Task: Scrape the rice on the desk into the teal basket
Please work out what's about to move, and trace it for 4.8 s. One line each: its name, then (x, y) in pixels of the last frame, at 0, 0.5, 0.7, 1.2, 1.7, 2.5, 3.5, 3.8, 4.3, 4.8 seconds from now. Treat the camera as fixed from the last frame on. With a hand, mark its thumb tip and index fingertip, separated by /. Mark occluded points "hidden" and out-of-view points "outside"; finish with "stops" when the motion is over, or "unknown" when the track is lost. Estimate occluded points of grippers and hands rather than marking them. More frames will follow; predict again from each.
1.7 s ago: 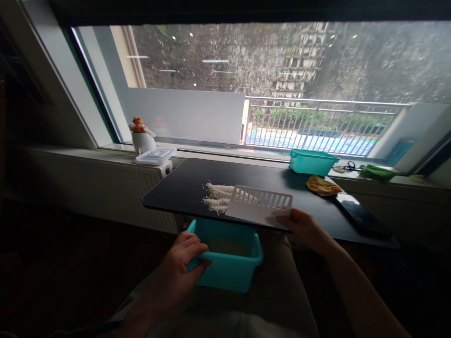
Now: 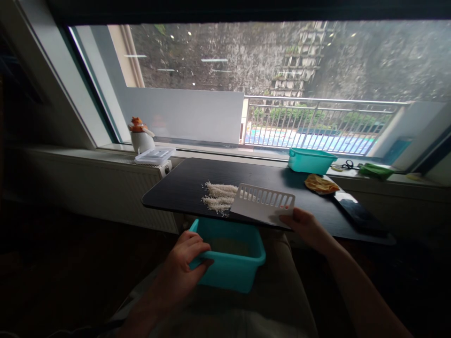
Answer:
white slotted scraper: (263, 205) (254, 206) (254, 204) (248, 203) (244, 206) (261, 203) (259, 203) (255, 202) (252, 205) (244, 206)
right hand: (279, 217)/(274, 213) (272, 218)/(266, 213) (269, 215)/(264, 211) (264, 213)/(259, 209) (262, 217)/(256, 211) (276, 214)/(271, 209) (274, 213)/(269, 209) (270, 213)/(265, 210) (268, 217)/(263, 211) (261, 216)/(255, 211)

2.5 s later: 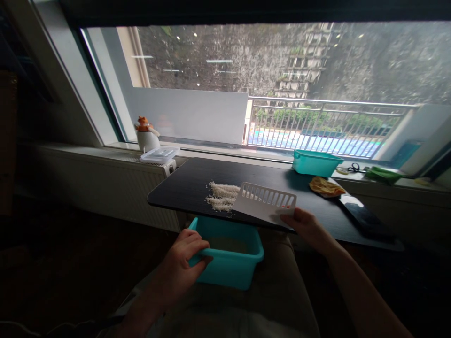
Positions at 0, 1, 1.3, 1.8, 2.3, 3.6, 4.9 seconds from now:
white slotted scraper: (265, 204) (262, 204) (259, 203) (255, 205) (248, 206) (252, 195) (251, 202)
right hand: (280, 215)/(275, 210) (277, 215)/(272, 210) (274, 214)/(269, 211) (272, 218)/(266, 212) (265, 217)/(259, 211) (268, 209)/(264, 203) (268, 212)/(263, 205)

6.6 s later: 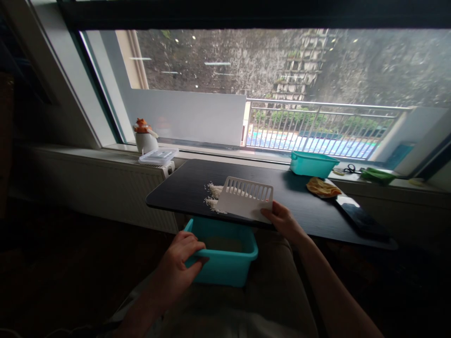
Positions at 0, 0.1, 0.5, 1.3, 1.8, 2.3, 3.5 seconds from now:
teal plastic basket: (220, 252) (221, 251) (221, 252) (221, 252) (223, 252) (221, 252) (246, 261)
white slotted scraper: (245, 198) (245, 200) (244, 201) (243, 201) (244, 200) (244, 199) (283, 201)
left hand: (203, 255)/(207, 255) (202, 255)/(207, 255) (203, 255)/(207, 254) (204, 255)/(207, 255) (206, 254)/(209, 255) (205, 255)/(208, 255) (228, 263)/(232, 263)
right hand: (262, 210)/(258, 203) (261, 210)/(258, 204) (262, 211)/(257, 204) (261, 211)/(258, 205) (260, 209)/(257, 203) (260, 209)/(257, 201) (299, 212)/(296, 205)

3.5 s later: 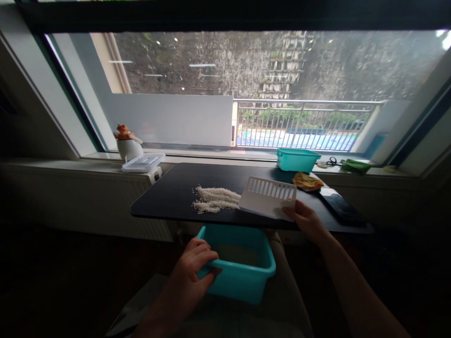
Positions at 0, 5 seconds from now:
white slotted scraper: (268, 198) (277, 205)
right hand: (283, 208)/(281, 200) (364, 214)/(359, 216)

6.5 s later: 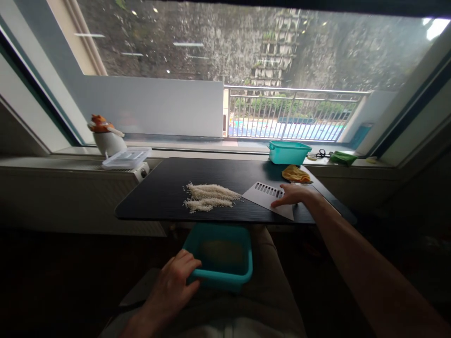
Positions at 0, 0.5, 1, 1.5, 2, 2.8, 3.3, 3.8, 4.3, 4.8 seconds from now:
teal plastic basket: (217, 255) (222, 253) (223, 250) (219, 253) (219, 255) (218, 259) (215, 260) (213, 260) (211, 262) (208, 260)
white slotted scraper: (268, 197) (270, 188) (260, 191) (266, 197) (257, 207) (258, 221) (255, 220) (250, 217) (239, 215) (231, 207)
left hand: (192, 277)/(202, 272) (202, 265)/(206, 265) (203, 259)/(205, 264) (200, 268)/(204, 270) (202, 269)/(203, 271) (201, 272)/(202, 274) (200, 275)/(200, 274) (198, 275)/(199, 272) (197, 277)/(195, 274) (192, 275)/(194, 272)
right hand: (272, 205)/(279, 190) (283, 182)/(283, 183) (271, 193)/(269, 194) (274, 200)/(269, 195) (270, 214)/(264, 209) (271, 227)/(266, 224) (268, 227)/(263, 224) (265, 224)/(259, 222) (254, 222)/(249, 221) (245, 211)/(241, 210)

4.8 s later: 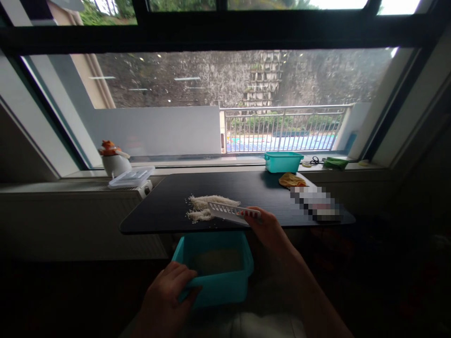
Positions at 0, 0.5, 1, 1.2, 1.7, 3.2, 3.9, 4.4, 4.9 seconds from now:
teal plastic basket: (213, 268) (210, 268) (208, 268) (209, 268) (209, 269) (185, 266) (188, 266) (190, 266) (193, 266)
white slotted scraper: (233, 213) (230, 218) (231, 220) (236, 221) (235, 222) (214, 218) (213, 211) (209, 215) (207, 220)
left hand: (197, 284)/(199, 281) (194, 283)/(195, 280) (193, 283)/(194, 280) (193, 283)/(194, 279) (193, 282)/(194, 279) (170, 277)/(170, 269) (172, 276)/(171, 269) (175, 275)/(174, 269) (177, 274)/(175, 267)
right hand: (246, 215)/(242, 215) (243, 217)/(238, 218) (245, 223)/(240, 223) (250, 224)/(245, 223) (250, 224)/(245, 223) (227, 216)/(223, 217) (225, 212)/(223, 213) (221, 214)/(218, 216) (220, 218)/(218, 221)

